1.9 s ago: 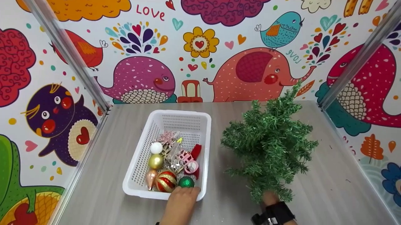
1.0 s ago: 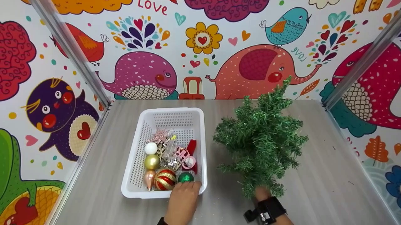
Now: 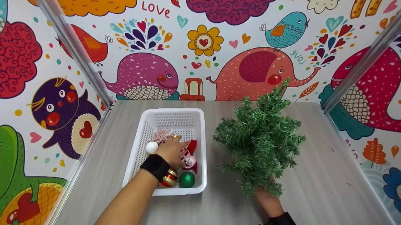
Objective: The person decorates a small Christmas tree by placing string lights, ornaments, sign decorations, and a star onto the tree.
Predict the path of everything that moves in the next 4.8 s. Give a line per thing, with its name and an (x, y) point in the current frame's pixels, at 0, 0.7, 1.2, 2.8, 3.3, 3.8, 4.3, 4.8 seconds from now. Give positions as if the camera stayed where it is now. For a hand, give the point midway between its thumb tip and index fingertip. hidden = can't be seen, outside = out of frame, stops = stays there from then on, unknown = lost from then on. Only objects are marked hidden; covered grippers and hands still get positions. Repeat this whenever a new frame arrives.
clear string lights: hidden (176, 156) (178, 153) (186, 122) (220, 192) (221, 208) (218, 203) (222, 202)
left hand: (187, 157) (177, 157) (178, 155) (183, 132) (217, 200) (220, 211) (222, 202) (217, 199)
right hand: (263, 190) (262, 188) (263, 186) (245, 197) (227, 206) (218, 207) (221, 202) (225, 198)

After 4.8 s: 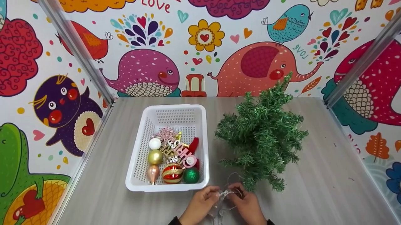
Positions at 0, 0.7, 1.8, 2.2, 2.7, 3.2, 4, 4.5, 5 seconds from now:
clear string lights: (224, 198) (230, 201) (260, 188) (261, 186) (267, 188) (286, 194) (282, 191) (276, 198) (272, 195)
left hand: (220, 195) (216, 202) (189, 200) (184, 200) (164, 195) (157, 199) (151, 205) (148, 204) (141, 202)
right hand: (227, 194) (240, 196) (288, 180) (303, 177) (315, 180) (383, 174) (322, 182) (312, 188) (335, 194)

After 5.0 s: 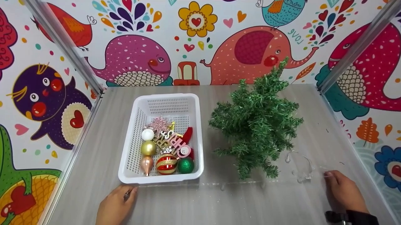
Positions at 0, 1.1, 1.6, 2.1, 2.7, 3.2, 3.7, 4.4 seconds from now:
clear string lights: (266, 181) (297, 187) (295, 186) (291, 174) (295, 182) (289, 169) stops
left hand: (136, 194) (232, 204) (233, 186) (221, 149) (214, 127) (216, 135) (218, 138) (249, 169)
right hand: (326, 178) (235, 203) (247, 195) (266, 183) (243, 181) (266, 167) (276, 165) (274, 167)

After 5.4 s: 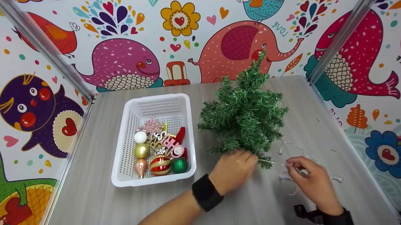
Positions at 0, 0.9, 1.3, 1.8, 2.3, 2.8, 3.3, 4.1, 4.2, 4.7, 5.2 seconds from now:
clear string lights: (288, 164) (302, 154) (296, 146) (292, 137) (293, 134) (294, 132) (292, 126) (281, 113) (274, 107) (240, 77) (241, 77)
left hand: (252, 164) (251, 165) (236, 164) (229, 165) (226, 164) (226, 164) (232, 161) (201, 76) (210, 75) (234, 85) (235, 85)
right hand: (288, 170) (315, 135) (306, 126) (320, 115) (324, 108) (326, 108) (315, 98) (265, 81) (255, 81) (240, 87) (244, 86)

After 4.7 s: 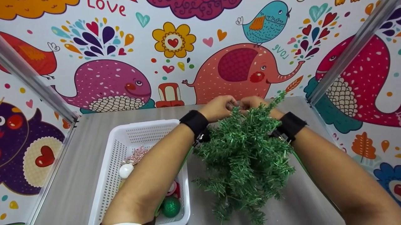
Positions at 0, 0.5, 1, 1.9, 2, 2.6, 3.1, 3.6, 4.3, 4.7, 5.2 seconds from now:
clear string lights: (239, 105) (241, 106) (243, 104) (261, 99) (260, 99) (257, 91) (243, 73) (225, 136) (224, 194) (239, 199) (245, 202)
left hand: (233, 113) (235, 114) (229, 116) (221, 105) (220, 106) (221, 107) (215, 100) (202, 106) (197, 139) (207, 149) (240, 188)
right hand: (240, 116) (244, 116) (261, 112) (300, 100) (297, 103) (280, 85) (267, 79) (249, 158) (243, 210) (262, 205) (269, 199)

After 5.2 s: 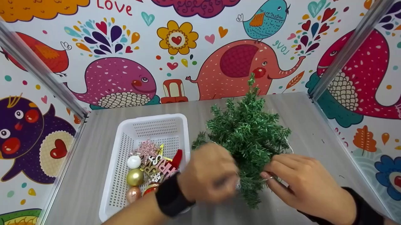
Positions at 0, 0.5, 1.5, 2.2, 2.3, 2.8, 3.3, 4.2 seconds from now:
clear string lights: (241, 184) (264, 180) (278, 147) (267, 156) (267, 155) (251, 170) (252, 172) (248, 169)
left hand: (237, 171) (261, 188) (256, 175) (221, 141) (209, 117) (215, 95) (232, 105) (226, 123)
right hand: (263, 180) (276, 159) (296, 104) (274, 101) (270, 102) (259, 104) (253, 108) (261, 105)

